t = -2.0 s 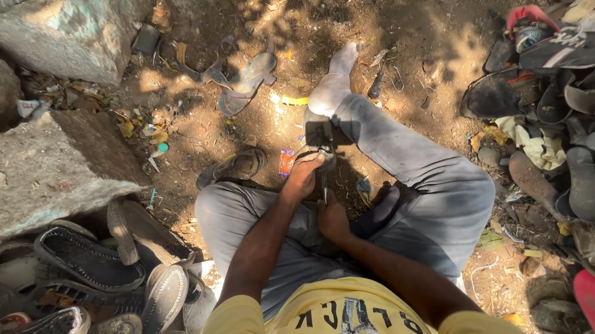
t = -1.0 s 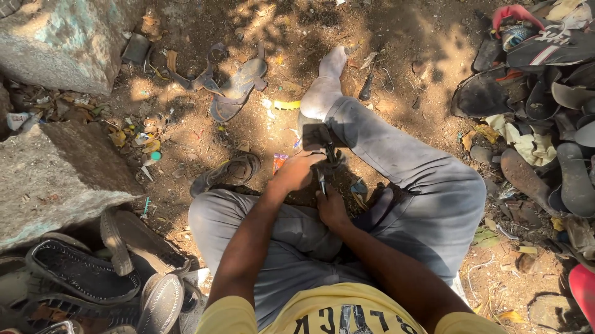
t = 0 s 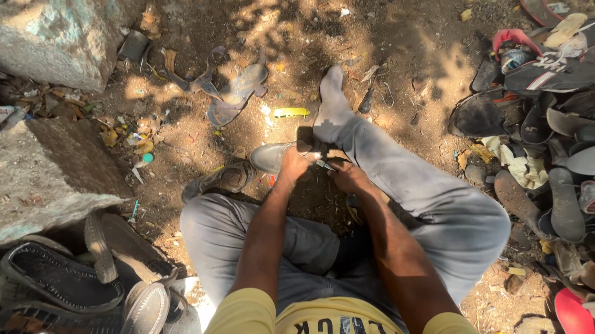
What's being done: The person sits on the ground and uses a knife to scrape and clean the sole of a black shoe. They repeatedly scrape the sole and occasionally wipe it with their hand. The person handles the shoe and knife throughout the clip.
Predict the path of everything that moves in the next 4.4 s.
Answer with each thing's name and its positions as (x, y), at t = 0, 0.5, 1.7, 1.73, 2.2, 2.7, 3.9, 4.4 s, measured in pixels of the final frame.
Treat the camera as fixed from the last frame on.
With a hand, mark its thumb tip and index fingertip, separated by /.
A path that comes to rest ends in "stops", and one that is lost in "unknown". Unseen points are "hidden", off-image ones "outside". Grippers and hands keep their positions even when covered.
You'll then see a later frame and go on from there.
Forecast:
knife: (325, 165) (318, 176) (314, 174) (314, 174) (312, 174) (294, 191) (313, 188) (313, 189)
black shoe sole: (284, 158) (283, 159) (301, 153) (300, 153) (303, 153) (293, 152) (301, 156) (300, 153)
left hand: (319, 156)/(312, 148) (313, 153)/(311, 148) (304, 165)/(304, 155) (305, 164)/(304, 153) (304, 160)/(303, 155) (294, 152)/(295, 148) (303, 159)/(294, 168) (299, 161)/(292, 176)
right hand: (329, 172)/(328, 163) (320, 190)/(324, 182) (314, 184)/(317, 174) (313, 183)/(316, 174) (312, 186)/(315, 177) (292, 204)/(293, 201) (315, 205)/(318, 200) (315, 203)/(316, 185)

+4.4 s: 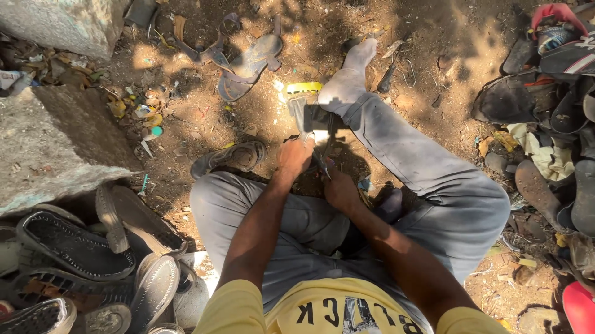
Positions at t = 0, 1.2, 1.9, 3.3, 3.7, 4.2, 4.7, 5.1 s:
knife: (324, 166) (332, 173) (321, 185) hidden hidden hidden (313, 144) (327, 154)
black shoe sole: (312, 130) (326, 139) (329, 144) (325, 139) (320, 139) (321, 139) (324, 146) (332, 150)
grey strapped shoe upper: hidden (298, 119) (299, 131) (297, 140) (294, 139) (288, 143) (291, 149) (293, 146)
left hand: (311, 138)/(302, 153) (310, 133)/(307, 140) (309, 136)/(317, 138) (317, 125)/(306, 119) (303, 122)/(304, 121) (306, 129)/(298, 127) (300, 130)/(295, 126) (300, 132)/(296, 132)
right hand: (325, 181)/(327, 162) (333, 191)/(335, 183) (313, 193)/(320, 190) (326, 144)/(329, 133) (322, 141)/(323, 125) (319, 157)/(317, 144) (321, 162)/(320, 148) (333, 188)/(332, 166)

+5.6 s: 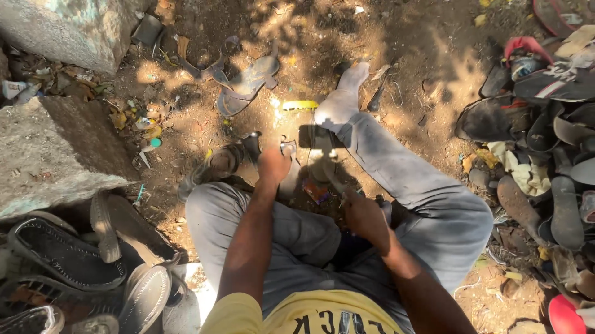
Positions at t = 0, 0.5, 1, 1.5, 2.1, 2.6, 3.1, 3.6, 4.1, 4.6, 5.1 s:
knife: (337, 184) (333, 174) (333, 174) (324, 176) (339, 159) (318, 169) (321, 164) (320, 168) (320, 165) (273, 148) (267, 143)
black shoe sole: (321, 160) (321, 160) (324, 158) (329, 156) (301, 156) (78, 265) (41, 272) outside stops
grey strapped shoe upper: (282, 165) (292, 157) (365, 99) outside hidden hidden hidden hidden hidden hidden hidden
worn brown shoe: (216, 166) (216, 166) (216, 166) (216, 166) (216, 166) (216, 166) (203, 174) (204, 169) (254, 159) (247, 157) (249, 143)
left hand: (289, 147)/(279, 143) (312, 154)/(310, 149) (397, 102)/(395, 96) (331, 147)/(323, 150) (287, 169)/(283, 177) (91, 228)/(84, 213) (215, 159)/(211, 157) (204, 153)/(200, 158) (262, 147)/(261, 147) (231, 143)/(229, 137) (222, 142)/(224, 139)
right hand: (344, 205)/(342, 193) (339, 189)/(339, 172) (338, 196)/(337, 182) (330, 198)/(331, 193) (344, 183)/(346, 181) (325, 185)/(329, 175) (327, 184)/(330, 171) (325, 185)/(329, 169) (318, 187)/(324, 169) (274, 177)/(282, 148) (257, 168)/(270, 145)

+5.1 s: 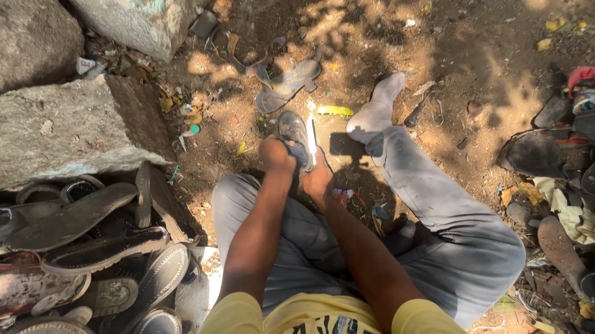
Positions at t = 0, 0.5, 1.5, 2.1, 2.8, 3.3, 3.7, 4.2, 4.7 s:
knife: (311, 141) (349, 168) hidden (348, 161) (350, 154) (349, 165) (330, 150) stops
worn brown shoe: (294, 138) (297, 134) (297, 134) (306, 138) (335, 133) (332, 134) (331, 130) (328, 134) (329, 135)
left hand: (268, 133)/(271, 131) (369, 77)/(372, 74) (336, 102)/(332, 89) (317, 162)/(302, 162) (323, 158)/(320, 156) (326, 156)/(322, 150) (322, 157)/(320, 157) (316, 157)/(317, 160) (315, 156)/(314, 159)
right hand: (298, 164)/(314, 144) (334, 192)/(345, 186) (309, 171)/(316, 163) (347, 179)/(349, 179) (352, 171)/(356, 179) (358, 181)/(361, 178) (339, 170)/(342, 164) (339, 188)/(344, 176) (336, 180)/(340, 175)

